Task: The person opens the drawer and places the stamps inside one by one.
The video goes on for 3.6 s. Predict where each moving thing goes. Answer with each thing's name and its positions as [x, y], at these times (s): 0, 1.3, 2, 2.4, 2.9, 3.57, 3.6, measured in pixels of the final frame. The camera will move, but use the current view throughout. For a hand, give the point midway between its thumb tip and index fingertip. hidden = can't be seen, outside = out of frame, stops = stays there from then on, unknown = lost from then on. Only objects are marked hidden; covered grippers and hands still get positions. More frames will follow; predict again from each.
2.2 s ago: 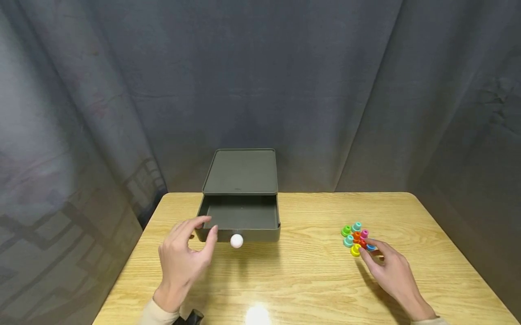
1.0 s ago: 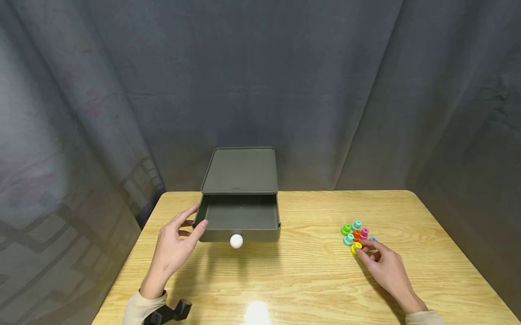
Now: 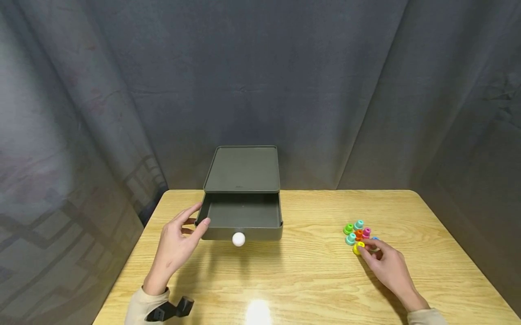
yellow stamp: [358, 247] [357, 241] [353, 232] [350, 229] [350, 224] [344, 217] [344, 217]
right hand: [365, 248] [364, 240] [359, 231] [357, 229] [357, 223] [351, 217] [351, 217]

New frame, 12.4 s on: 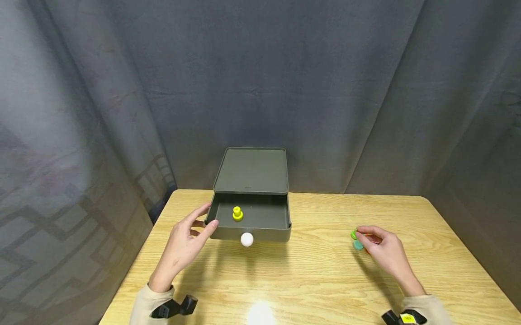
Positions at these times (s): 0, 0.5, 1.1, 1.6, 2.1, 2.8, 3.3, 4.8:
turquoise stamp: [358, 245] [358, 245] [357, 245] [357, 244] [357, 244] [359, 238] [358, 234] [336, 220]
right hand: [361, 234] [363, 242] [363, 244] [364, 244] [364, 244] [366, 238] [364, 232] [342, 218]

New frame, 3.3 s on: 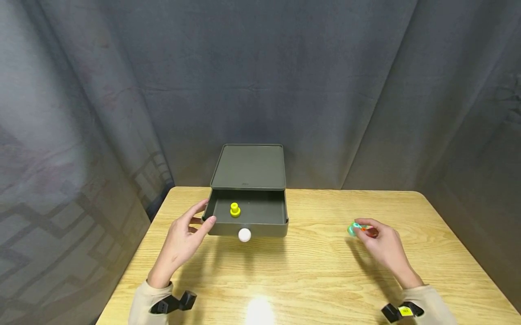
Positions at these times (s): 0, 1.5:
turquoise stamp: [354, 228] [332, 215]
right hand: [360, 227] [338, 213]

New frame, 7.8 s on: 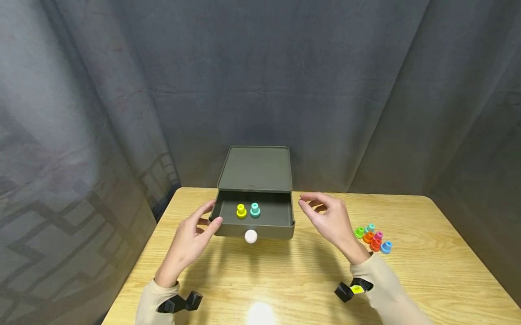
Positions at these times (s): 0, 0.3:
right hand: [304, 203] [313, 209]

